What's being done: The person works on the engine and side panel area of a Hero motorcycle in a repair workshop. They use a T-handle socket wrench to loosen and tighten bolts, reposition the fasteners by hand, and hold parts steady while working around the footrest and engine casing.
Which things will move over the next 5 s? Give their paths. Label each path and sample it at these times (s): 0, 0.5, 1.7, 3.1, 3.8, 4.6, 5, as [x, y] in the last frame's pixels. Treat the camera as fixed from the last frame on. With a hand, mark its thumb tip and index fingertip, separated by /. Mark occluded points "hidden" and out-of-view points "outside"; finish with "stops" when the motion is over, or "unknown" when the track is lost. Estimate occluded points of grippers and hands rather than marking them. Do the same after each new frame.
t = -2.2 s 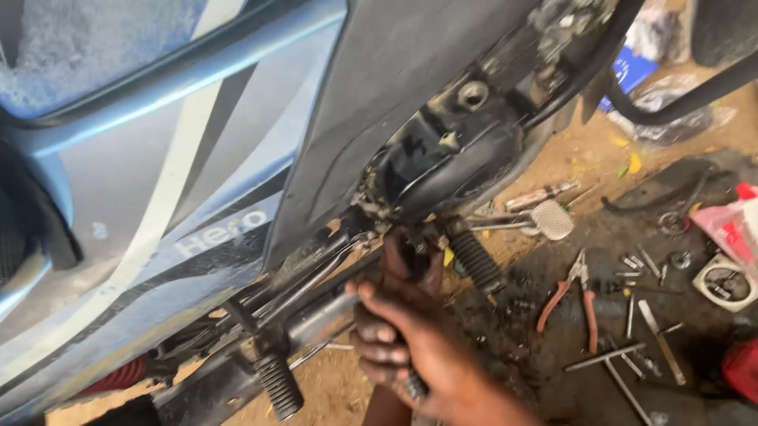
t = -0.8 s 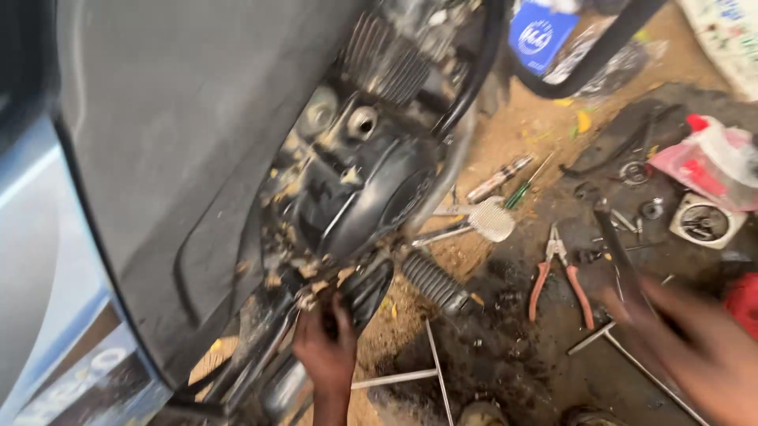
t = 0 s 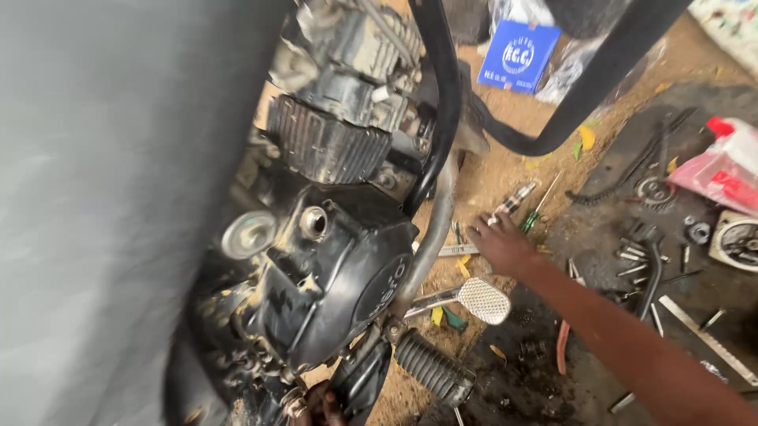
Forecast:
large silver open-end spanner: [459, 250] [471, 232] [527, 158] stops
right hand: [485, 257]/[468, 218] [505, 216]/[492, 210] [395, 390]/[380, 380] [240, 343]/[237, 324] [245, 347]/[238, 332] [247, 342]/[245, 332] [253, 339]/[244, 327]

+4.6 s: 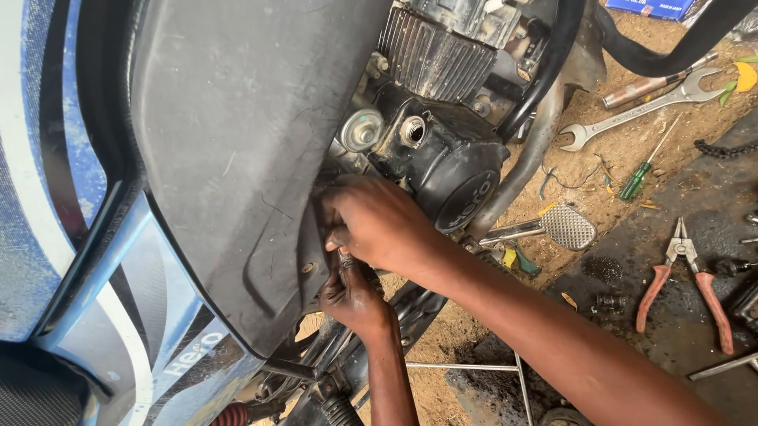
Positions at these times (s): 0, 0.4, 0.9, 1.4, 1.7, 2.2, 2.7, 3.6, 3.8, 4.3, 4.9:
left hand: [348, 252]/[362, 263] [351, 256]/[356, 252] [355, 258]/[358, 256] [355, 262]/[357, 255] [352, 256]/[352, 245] [351, 254]/[353, 254] [353, 255]/[355, 254] [353, 257]/[359, 264] stops

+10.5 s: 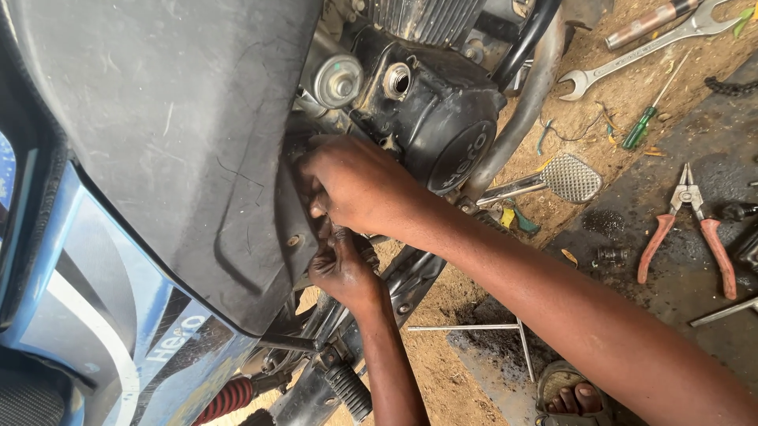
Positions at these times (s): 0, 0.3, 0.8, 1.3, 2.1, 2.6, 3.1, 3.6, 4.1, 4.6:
left hand: [343, 224]/[351, 235] [343, 224]/[350, 229] [343, 223]/[353, 235] [345, 226]/[349, 228] [343, 224]/[351, 227] [343, 223]/[346, 220] stops

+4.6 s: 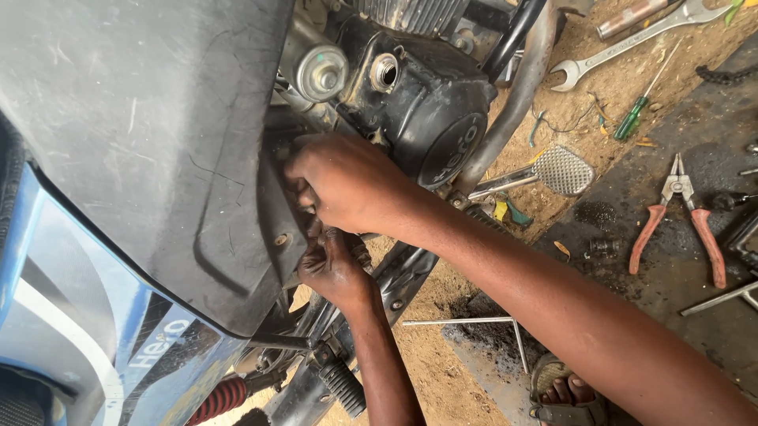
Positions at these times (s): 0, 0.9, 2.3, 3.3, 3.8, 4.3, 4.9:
left hand: [334, 222]/[332, 215] [343, 245]/[328, 232] [334, 244]/[335, 234] [342, 252]/[336, 234] [331, 244]/[335, 238] [346, 254]/[328, 233] [329, 259]/[327, 234]
right hand: [309, 204]/[306, 193] [311, 193]/[306, 184] [347, 209]/[329, 189] [328, 219]/[313, 211] [317, 201]/[312, 204] [459, 180]/[423, 174] [497, 91]/[491, 76]

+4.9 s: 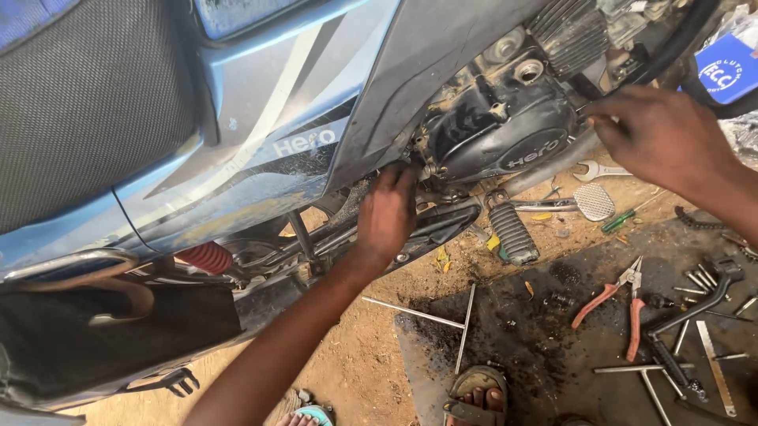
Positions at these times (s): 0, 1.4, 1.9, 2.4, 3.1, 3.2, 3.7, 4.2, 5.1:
left hand: [403, 186]/[415, 166] [430, 171]/[428, 185] [438, 168]/[416, 160] [436, 166]/[415, 155] [440, 163]/[422, 170] [441, 164]/[425, 170] [439, 167]/[419, 156] [438, 181]/[418, 172] [491, 203]/[436, 170]
right hand: [599, 132]/[595, 123] [491, 112]/[498, 109] [491, 110]/[494, 106] [494, 113]/[493, 107] [509, 119]/[513, 105] [525, 108]/[547, 71] [584, 69]/[575, 65] [591, 71]/[571, 71] [599, 75]/[573, 77]

